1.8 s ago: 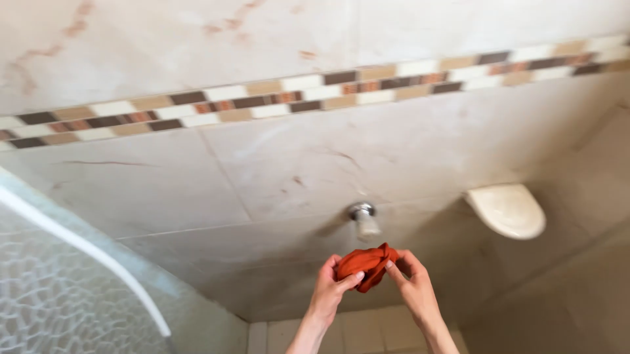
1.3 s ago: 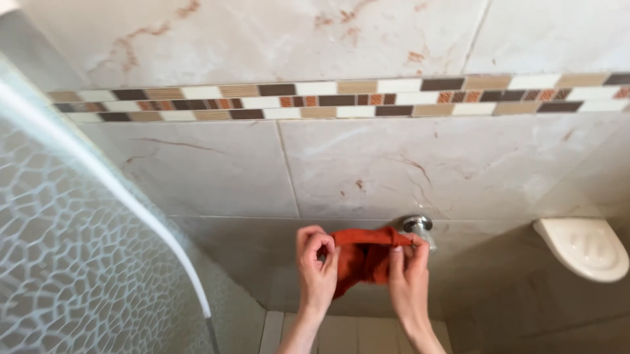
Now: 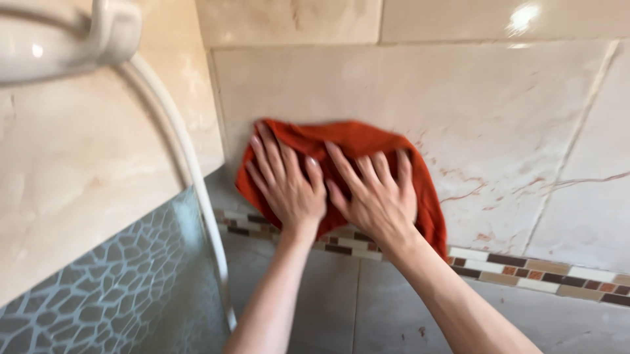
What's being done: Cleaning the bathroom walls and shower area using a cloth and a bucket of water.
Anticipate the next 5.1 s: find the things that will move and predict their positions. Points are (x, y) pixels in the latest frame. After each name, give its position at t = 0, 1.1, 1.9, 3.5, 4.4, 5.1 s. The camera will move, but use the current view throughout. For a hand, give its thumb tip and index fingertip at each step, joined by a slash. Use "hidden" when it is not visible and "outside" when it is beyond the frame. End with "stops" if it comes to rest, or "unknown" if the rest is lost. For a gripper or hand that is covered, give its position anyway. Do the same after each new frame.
red-orange cloth: (335, 162) (414, 176) outside (276, 340) outside outside
left hand: (310, 158)/(280, 132) (436, 175)/(441, 117) outside outside outside outside
right hand: (332, 179)/(333, 145) (424, 230)/(444, 198) outside outside/(223, 343) outside outside

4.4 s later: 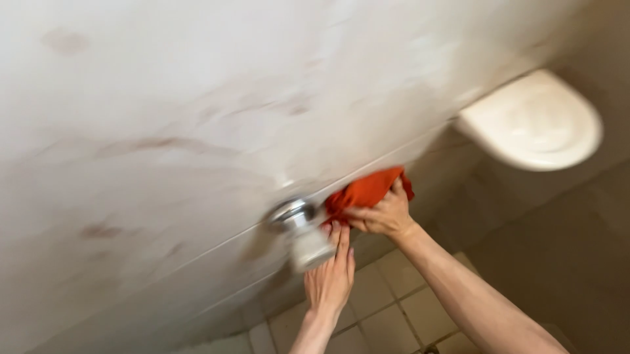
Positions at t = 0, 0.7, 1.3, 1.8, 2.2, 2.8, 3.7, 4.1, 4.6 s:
red-orange cloth: (368, 193) (407, 171) (391, 273) (282, 284) (180, 298) (297, 287) (443, 203) (433, 269) (305, 315)
left hand: (351, 252)/(345, 229) (384, 211)/(397, 187) (363, 306)/(370, 277) (277, 352)/(242, 335) outside/(187, 345) (317, 342)/(282, 327) (423, 250)/(434, 226) (393, 328)/(403, 302) outside
right hand: (350, 221)/(343, 211) (408, 166)/(430, 151) (381, 275)/(401, 234) (244, 314)/(234, 299) (180, 341)/(149, 340) (297, 308)/(275, 309) (455, 195)/(481, 170) (416, 283)/(464, 250) outside

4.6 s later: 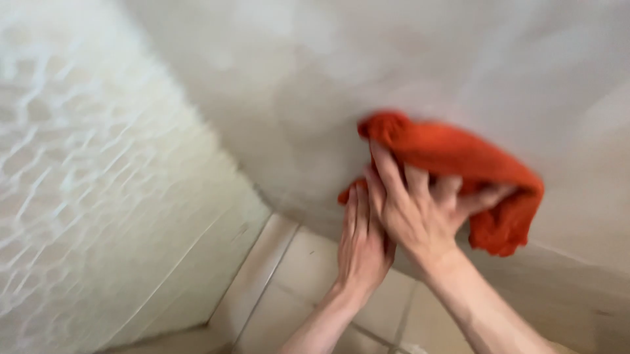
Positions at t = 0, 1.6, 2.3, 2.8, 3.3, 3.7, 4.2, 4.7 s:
red-orange cloth: (453, 159) (529, 202) (485, 239) (417, 182) (368, 193) (441, 250) (496, 241) (478, 249)
left hand: (391, 228)/(373, 191) (473, 251)/(485, 230) (442, 264)/(462, 246) (415, 261)/(417, 237) (417, 258)/(409, 228) (427, 293)/(436, 274) (431, 291)/(442, 272) (434, 289)/(442, 270)
right hand: (368, 167)/(377, 139) (509, 213)/(560, 187) (494, 230)/(523, 231) (393, 211)/(375, 194) (365, 205)/(342, 191) (440, 242)/(414, 244) (459, 249)/(478, 244) (504, 246)/(511, 248)

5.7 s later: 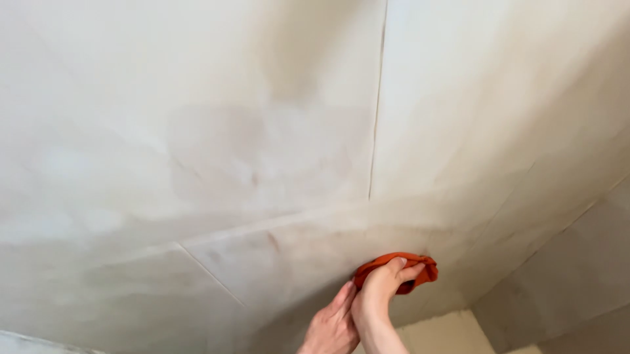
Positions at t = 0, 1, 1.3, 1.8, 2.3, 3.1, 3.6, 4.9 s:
red-orange cloth: (399, 265) (493, 116) (444, 31) outside outside hidden hidden hidden
left hand: (354, 318)/(366, 296) (367, 235)/(380, 192) (299, 181)/(311, 161) (536, 129)/(492, 31) (627, 148)/outside unknown
right hand: (403, 264)/(422, 267) (450, 135)/(466, 105) (396, 70)/(374, 34) outside outside (141, 11)/outside unknown

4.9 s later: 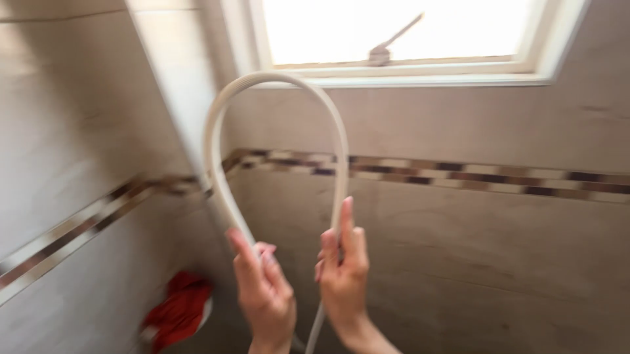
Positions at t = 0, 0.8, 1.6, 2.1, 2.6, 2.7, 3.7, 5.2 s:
red-orange cloth: (177, 309) (177, 309) (192, 279) (157, 336) outside outside hidden hidden
white shower hose: (276, 77) (406, 5) (342, 244) hidden hidden hidden hidden hidden
left hand: (267, 258)/(235, 237) (368, 138)/(357, 104) (210, 295)/(194, 287) (169, 328)/(163, 343) outside unknown
right hand: (330, 236)/(350, 204) (419, 137)/(439, 111) (234, 280)/(226, 275) (190, 308)/(191, 320) outside outside unknown

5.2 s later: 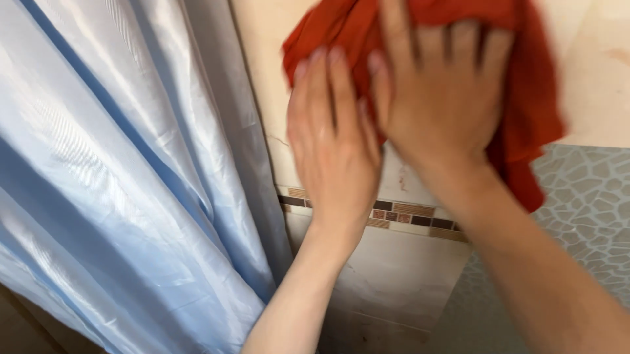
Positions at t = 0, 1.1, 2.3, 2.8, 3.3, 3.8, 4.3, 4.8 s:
red-orange cloth: (423, 59) outside outside outside outside outside outside outside
left hand: (356, 104)/(340, 57) outside unknown
right hand: (380, 54)/outside outside unknown

